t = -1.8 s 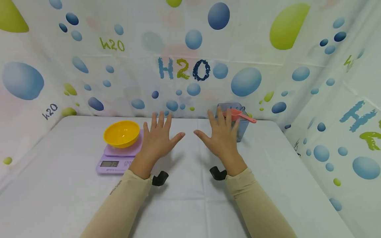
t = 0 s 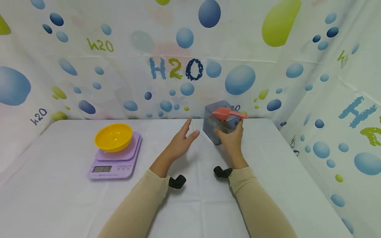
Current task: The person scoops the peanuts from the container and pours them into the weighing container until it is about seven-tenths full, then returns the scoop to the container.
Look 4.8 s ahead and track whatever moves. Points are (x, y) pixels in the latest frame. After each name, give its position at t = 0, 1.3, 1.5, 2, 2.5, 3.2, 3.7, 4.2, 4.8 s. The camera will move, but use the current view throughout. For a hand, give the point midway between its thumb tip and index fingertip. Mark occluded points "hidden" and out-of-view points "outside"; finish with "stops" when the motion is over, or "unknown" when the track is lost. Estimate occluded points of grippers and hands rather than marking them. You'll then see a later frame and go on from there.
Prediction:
clear blue-grey peanut container: (221, 123) (193, 143) stops
pink plastic scoop: (225, 114) (194, 130) (193, 130) (192, 135) (194, 131) (200, 131) (194, 131) stops
left hand: (190, 123) (181, 126) (180, 127) (179, 127) (180, 129) stops
right hand: (224, 121) (210, 116) (204, 117) (195, 133) (198, 131) (204, 130) (197, 134) (194, 132) (195, 128)

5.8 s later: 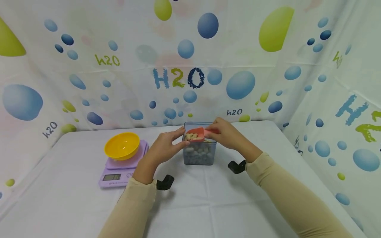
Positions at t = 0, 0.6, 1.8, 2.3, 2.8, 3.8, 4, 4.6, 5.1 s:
pink plastic scoop: (198, 134) (200, 129) (135, 138) (131, 141) (133, 138) (190, 121) (200, 128) (204, 139) (203, 141)
scoopful of peanuts: (192, 136) (194, 129) (128, 140) (127, 145) (124, 150) stops
left hand: (183, 136) (168, 132) (109, 146) (110, 147) (110, 146) (127, 136) (144, 134) (182, 136) (182, 136)
right hand: (200, 133) (204, 128) (138, 137) (133, 140) (135, 137) (193, 119) (202, 126) (205, 139) (203, 140)

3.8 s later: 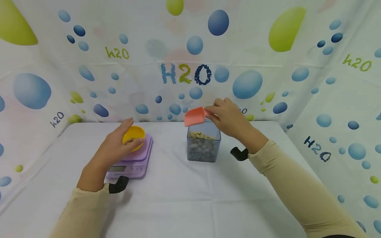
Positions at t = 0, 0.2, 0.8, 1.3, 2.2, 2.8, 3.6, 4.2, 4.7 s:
pink plastic scoop: (197, 116) (206, 123) (210, 134) (209, 136) (209, 135) (202, 133) (205, 131) (210, 130) (205, 124)
scoopful of peanuts: hidden hidden hidden hidden hidden hidden (198, 133) (207, 131) (201, 124)
left hand: (134, 129) (152, 127) (189, 131) (188, 131) (188, 130) (188, 130) (188, 130) (189, 130) (172, 130)
right hand: (200, 114) (208, 121) (211, 134) (209, 136) (210, 133) (202, 134) (206, 130) (215, 129) (209, 122)

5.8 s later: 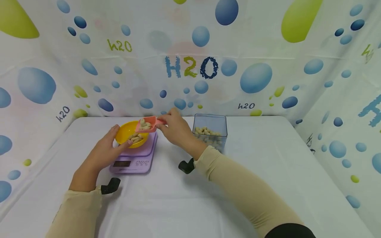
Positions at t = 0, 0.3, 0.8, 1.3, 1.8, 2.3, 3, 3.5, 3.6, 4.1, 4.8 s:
pink plastic scoop: (149, 124) (147, 125) (147, 125) (150, 125) (167, 117) (208, 112) (213, 124) (213, 128) (213, 128) (210, 127) (210, 130)
scoopful of peanuts: (145, 125) (144, 127) (138, 133) (137, 134) (137, 134) hidden hidden hidden hidden hidden hidden
right hand: (152, 123) (148, 124) (150, 123) (153, 122) (170, 117) (212, 111) (215, 122) (213, 124) (213, 122) (209, 125) (210, 128)

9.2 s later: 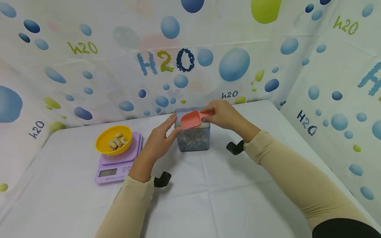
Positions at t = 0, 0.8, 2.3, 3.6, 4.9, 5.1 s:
pink plastic scoop: (193, 119) (195, 121) (195, 126) (190, 124) (198, 114) (188, 109)
small scoopful of peanuts: hidden hidden hidden hidden (189, 116) (180, 111)
right hand: (195, 117) (197, 119) (194, 124) (190, 123) (201, 112) (192, 109)

